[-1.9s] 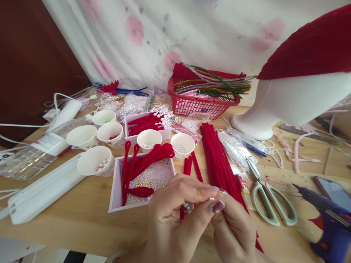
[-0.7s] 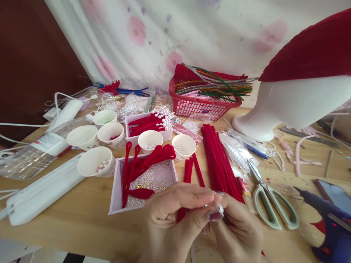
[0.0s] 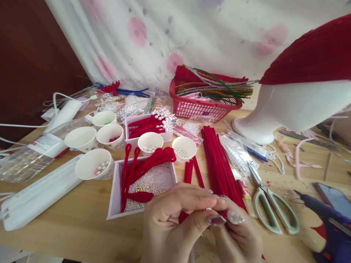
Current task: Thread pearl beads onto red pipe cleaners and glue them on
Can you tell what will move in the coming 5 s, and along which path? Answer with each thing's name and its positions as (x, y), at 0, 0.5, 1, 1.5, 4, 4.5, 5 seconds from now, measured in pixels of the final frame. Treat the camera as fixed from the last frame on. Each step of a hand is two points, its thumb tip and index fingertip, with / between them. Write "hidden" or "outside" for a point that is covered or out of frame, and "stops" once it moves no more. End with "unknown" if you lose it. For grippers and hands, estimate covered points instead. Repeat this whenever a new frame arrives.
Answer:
pair of red pipe cleaners: (217, 223) (217, 222) (216, 221) (208, 204) (145, 117) hidden hidden
pair of red pipe cleaners: (199, 173) (199, 173) (199, 173) (199, 173) (199, 173) (199, 173) (212, 172)
left hand: (217, 206)/(222, 206) (217, 209)/(223, 206) (217, 206)/(219, 202) (182, 183)/(161, 174) unknown
right hand: (208, 211)/(196, 208) (210, 211)/(195, 211) (208, 210)/(196, 212) (205, 191)/(196, 189) (137, 85)/(140, 87) unknown

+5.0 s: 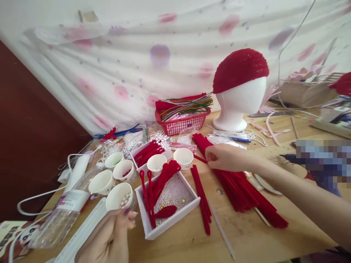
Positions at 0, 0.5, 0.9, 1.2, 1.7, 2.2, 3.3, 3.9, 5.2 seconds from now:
pair of red pipe cleaners: (202, 160) (215, 177) (222, 169) (226, 174) (225, 173) (223, 178) (229, 187) (225, 190) (225, 195)
large white pearl bead: hidden hidden hidden hidden hidden (196, 156) hidden (218, 181) (214, 186)
left hand: (127, 206)/(133, 212) (151, 169)/(154, 170) (162, 164)/(164, 170) (167, 171)/(162, 169) (162, 167)/(162, 169) (205, 158)/(195, 154) (213, 182)/(221, 179) (207, 164)/(204, 170) (209, 170)/(210, 175)
right hand: (205, 164)/(210, 165) (218, 167)/(213, 159) (227, 170)/(218, 166) (225, 160)/(218, 170) (224, 165)/(217, 173) (222, 171)/(223, 180) (218, 185)/(225, 190) (218, 173)/(220, 194) (214, 179)/(219, 201)

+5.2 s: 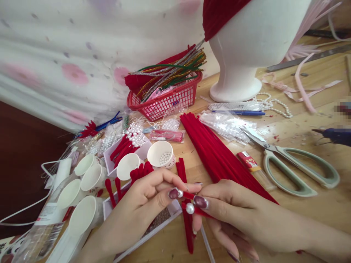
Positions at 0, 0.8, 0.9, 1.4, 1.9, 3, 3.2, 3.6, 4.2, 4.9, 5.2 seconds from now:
pair of red pipe cleaners: (211, 212) (206, 214) (205, 215) (219, 206) (213, 191) (216, 188) (216, 183) (215, 185) (214, 189) stops
large white pearl bead: (190, 208) (188, 214) (187, 214) (188, 186) (189, 172) (191, 174) (194, 171) (195, 176) (192, 178) (191, 181) (189, 184)
large white pearl bead: (180, 194) (189, 199) (189, 199) (191, 180) (192, 169) (202, 158) (205, 156) (208, 159) (210, 164) (209, 165) (210, 169)
left hand: (181, 184)/(185, 191) (186, 197)/(198, 198) (186, 198)/(198, 198) (156, 149)/(166, 146) (177, 155)/(175, 148) (187, 163)/(183, 164) (183, 163)/(178, 170) (193, 169)/(186, 182) (189, 163)/(181, 177) (186, 167)/(181, 179) (187, 169)/(182, 179)
right hand: (190, 198)/(196, 234) (189, 200)/(191, 228) (187, 200)/(190, 227) (195, 193)/(194, 205) (193, 179)/(195, 191) (193, 180)/(202, 180) (195, 176)/(203, 178) (197, 181)/(202, 186) (194, 180)/(203, 190) (189, 182)/(205, 192) (188, 185)/(206, 193)

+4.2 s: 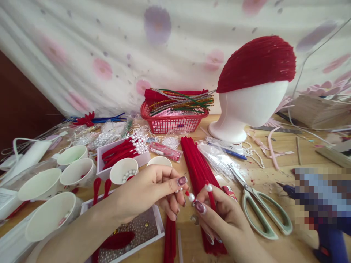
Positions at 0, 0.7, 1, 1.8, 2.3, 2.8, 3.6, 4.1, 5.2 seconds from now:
pair of red pipe cleaners: (211, 210) (209, 211) (210, 212) (209, 209) (208, 210) (206, 207) (201, 216) (209, 223) (215, 220)
large white pearl bead: (191, 197) (190, 200) (189, 202) (186, 200) (187, 202) (185, 198) (189, 202) (199, 218) (200, 218)
large white pearl bead: (209, 188) (208, 189) (209, 192) (207, 190) (207, 190) (206, 188) (190, 192) (195, 200) (194, 200)
small white pearl bead: hidden (181, 194) (181, 196) (182, 197) (181, 197) (180, 194) (187, 199) (196, 213) (195, 214)
small white pearl bead: hidden (177, 196) (176, 198) (177, 199) (177, 200) (175, 196) (169, 170) (181, 190) (187, 195)
left hand: (196, 183)/(182, 194) (189, 186)/(182, 195) (188, 188)/(183, 196) (184, 186)/(186, 195) (189, 190)/(184, 193) (184, 185)/(181, 194) (178, 162)/(178, 175) (186, 195)/(187, 190) (190, 196)/(190, 195)
right hand: (196, 199)/(196, 211) (193, 199)/(197, 213) (193, 201)/(199, 215) (189, 197)/(195, 212) (190, 202)/(195, 216) (187, 197)/(193, 213) (192, 194)/(190, 209) (197, 201)/(194, 216) (200, 193)/(196, 214)

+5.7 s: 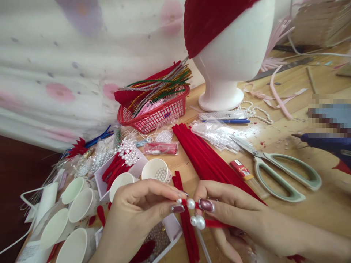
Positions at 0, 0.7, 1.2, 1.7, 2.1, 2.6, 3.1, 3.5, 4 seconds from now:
pair of red pipe cleaners: (216, 221) (215, 222) (214, 226) (203, 222) (204, 228) (206, 223) (207, 227) hidden hidden
large white pearl bead: (200, 223) (198, 225) (197, 228) (190, 214) (187, 223) (190, 217) hidden hidden hidden
small white pearl bead: (194, 221) (191, 223) (190, 227) (186, 211) (183, 220) (186, 215) hidden hidden hidden
small white pearl bead: (179, 201) (181, 200) (185, 206) (188, 199) (188, 205) (189, 200) (188, 193) hidden hidden
left hand: (183, 201)/(180, 200) (183, 198)/(185, 201) (185, 205)/(188, 201) (140, 223)/(157, 234) (181, 224)/(190, 236) (184, 218)/(194, 225) (183, 217)/(191, 211) unknown
right hand: (193, 196)/(200, 216) (193, 200)/(201, 220) (195, 203)/(201, 221) (192, 215)/(196, 232) (188, 223)/(198, 232) (190, 221)/(202, 231) (191, 223)/(197, 223) unknown

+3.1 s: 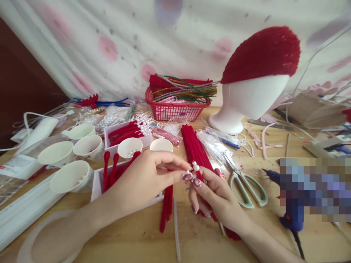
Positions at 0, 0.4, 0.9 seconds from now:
pair of red pipe cleaners: (201, 184) (213, 247) outside
large white pearl bead: (196, 167) (214, 207) hidden
small white pearl bead: (194, 164) (213, 200) hidden
left hand: (188, 174)/(193, 173) (198, 219)/(198, 200) outside/(192, 221)
right hand: (193, 178)/(190, 185) (190, 219)/(185, 227) (183, 256)/(175, 217)

